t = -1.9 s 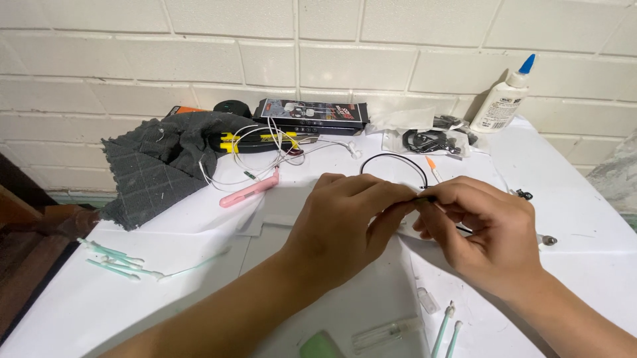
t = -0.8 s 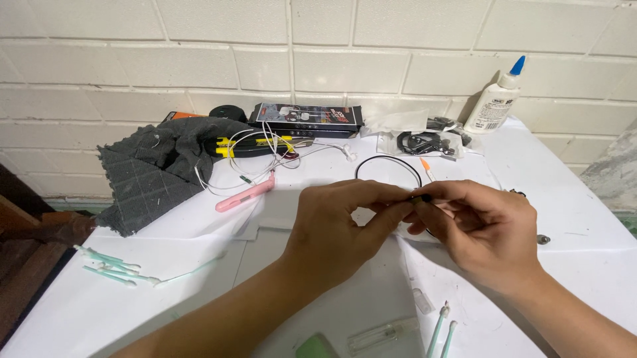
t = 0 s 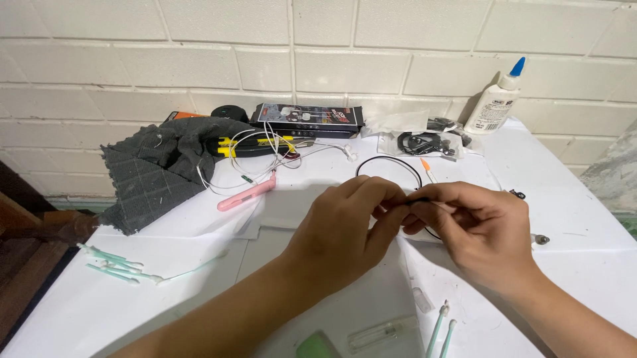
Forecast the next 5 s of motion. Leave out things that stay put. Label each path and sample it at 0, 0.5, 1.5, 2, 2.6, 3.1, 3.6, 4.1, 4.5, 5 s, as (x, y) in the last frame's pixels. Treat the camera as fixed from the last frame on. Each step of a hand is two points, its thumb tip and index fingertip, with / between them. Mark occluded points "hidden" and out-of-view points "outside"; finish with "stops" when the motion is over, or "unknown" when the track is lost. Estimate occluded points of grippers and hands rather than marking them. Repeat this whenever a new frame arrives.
small black plastic casing: (415, 202) (425, 198) (413, 201) (412, 199) (412, 201) (416, 204) (418, 207) (431, 213) (443, 230) (448, 228)
left hand: (401, 211)/(397, 204) (413, 211)/(415, 201) (395, 200)/(394, 199) (401, 201)/(399, 198) (401, 203)/(398, 203) (400, 201)/(407, 197) (403, 206)/(407, 205) (418, 211)/(413, 210) (421, 221)/(428, 226) (430, 218)/(437, 228)
right hand: (426, 201)/(411, 201) (432, 198)/(424, 195) (423, 204)/(414, 199) (421, 201)/(415, 201) (428, 197)/(419, 203) (439, 198)/(423, 203) (430, 202)/(426, 205) (457, 202)/(443, 206) (463, 250)/(453, 226) (466, 240)/(471, 234)

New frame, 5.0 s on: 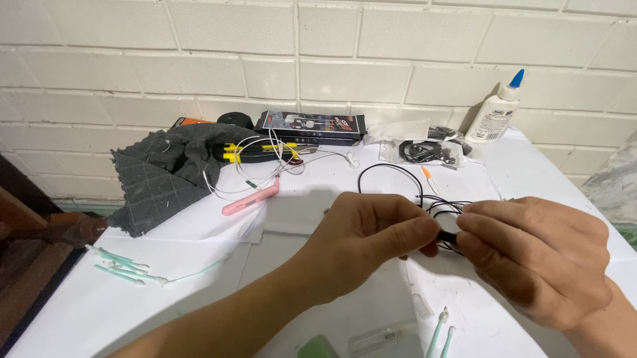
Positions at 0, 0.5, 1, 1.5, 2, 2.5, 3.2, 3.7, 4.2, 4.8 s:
small black plastic casing: (447, 238) (452, 245) (457, 248) (460, 246) (434, 216) (437, 227) (443, 233) (455, 237) stops
left hand: (430, 228)/(437, 238) (431, 247)/(442, 241) (429, 259)/(447, 245) (432, 258)/(451, 238) (419, 218)/(425, 210) (427, 228)/(422, 225) (419, 227)/(431, 232) (424, 232)/(436, 238) (430, 239)/(434, 243) (431, 239)/(438, 239)
right hand: (464, 249)/(469, 244) (468, 260)/(480, 240) (480, 259)/(477, 233) (481, 250)/(479, 223) (453, 216)/(445, 213) (474, 236)/(455, 219) (477, 230)/(461, 226) (477, 232)/(491, 229) (485, 232)/(475, 238) (488, 225)/(477, 228)

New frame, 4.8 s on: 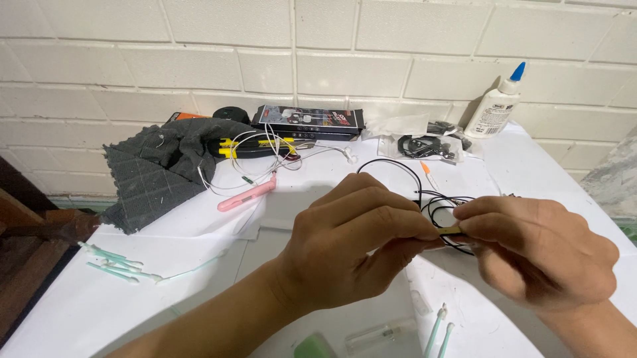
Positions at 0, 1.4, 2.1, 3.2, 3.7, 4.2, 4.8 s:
left hand: (427, 233)/(435, 233) (430, 236)/(440, 235) (439, 233)/(444, 226) (419, 219)/(424, 219) (420, 225)/(415, 242) (414, 223)/(408, 231) (425, 227)/(408, 240)
right hand: (486, 219)/(475, 222) (476, 242)/(480, 235) (485, 213)/(465, 219) (456, 217)/(449, 208) (455, 216)/(454, 211) (460, 215)/(460, 211) (456, 218)/(459, 218)

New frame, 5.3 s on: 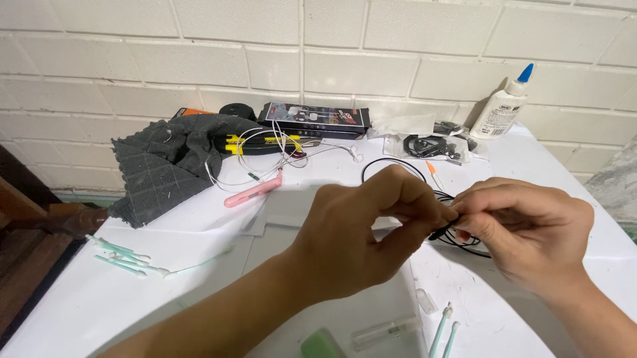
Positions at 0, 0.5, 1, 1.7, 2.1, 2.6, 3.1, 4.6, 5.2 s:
small black plastic casing: (443, 229) (444, 209) (444, 206) (430, 198) (428, 198) (427, 199) (429, 204) (440, 203) (429, 211)
left hand: (431, 218)/(428, 210) (425, 206)/(412, 190) (420, 203)/(412, 186) (420, 207)/(425, 185) (421, 208)/(428, 191) (417, 200)/(421, 193) (427, 211)/(427, 198) (430, 205)/(433, 201) (431, 213)/(439, 202)
right hand: (462, 213)/(464, 213) (466, 212)/(450, 209) (467, 205)/(450, 222) (445, 190)/(428, 209) (444, 194)/(433, 206) (441, 199)/(428, 205) (443, 199)/(428, 206) (444, 209)/(434, 200) (443, 214)/(443, 214)

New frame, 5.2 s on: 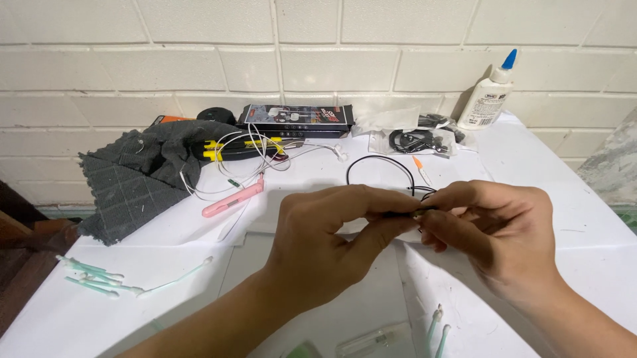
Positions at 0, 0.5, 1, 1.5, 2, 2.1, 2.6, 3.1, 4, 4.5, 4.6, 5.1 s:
small black plastic casing: (408, 214) (416, 204) (411, 204) (405, 202) (403, 199) (403, 199) (400, 204) (394, 210) (388, 204) (393, 199) (392, 199) (390, 204)
left hand: (407, 217)/(414, 205) (397, 213)/(414, 196) (397, 212)/(407, 199) (390, 208)/(405, 199) (389, 206)/(398, 197) (387, 204)/(396, 196) (383, 210)/(396, 199) (384, 207)/(386, 206) (375, 200)/(374, 202) (378, 196)/(374, 196) (380, 195)/(374, 197) (385, 203)/(377, 203)
right hand: (425, 215)/(425, 215) (435, 210)/(421, 214) (426, 209)/(416, 216) (417, 206)/(409, 210) (417, 200)/(405, 200) (416, 200)/(403, 201) (418, 207)/(405, 200) (397, 207)/(390, 212) (399, 208)/(388, 205) (405, 204)/(396, 203) (405, 204)/(396, 204) (398, 214)/(395, 205)

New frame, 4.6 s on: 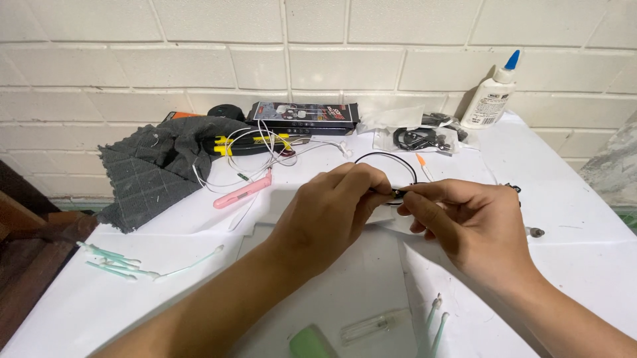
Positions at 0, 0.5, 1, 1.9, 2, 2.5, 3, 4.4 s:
small black plastic casing: (396, 194) (394, 198) (396, 199) (400, 195) (401, 197) (397, 196) (395, 197) (425, 211)
left hand: (385, 190)/(379, 191) (389, 197)/(382, 197) (392, 206)/(393, 197) (395, 200)/(400, 194) (392, 198)/(399, 193) (390, 197)/(401, 189) (380, 199)/(396, 196) (391, 207)/(402, 210)
right hand: (408, 199)/(400, 199) (402, 208)/(399, 199) (408, 204)/(406, 197) (410, 199)/(409, 197) (406, 202)/(406, 196) (404, 204)/(399, 197) (404, 203)/(401, 200) (416, 211)/(422, 201)

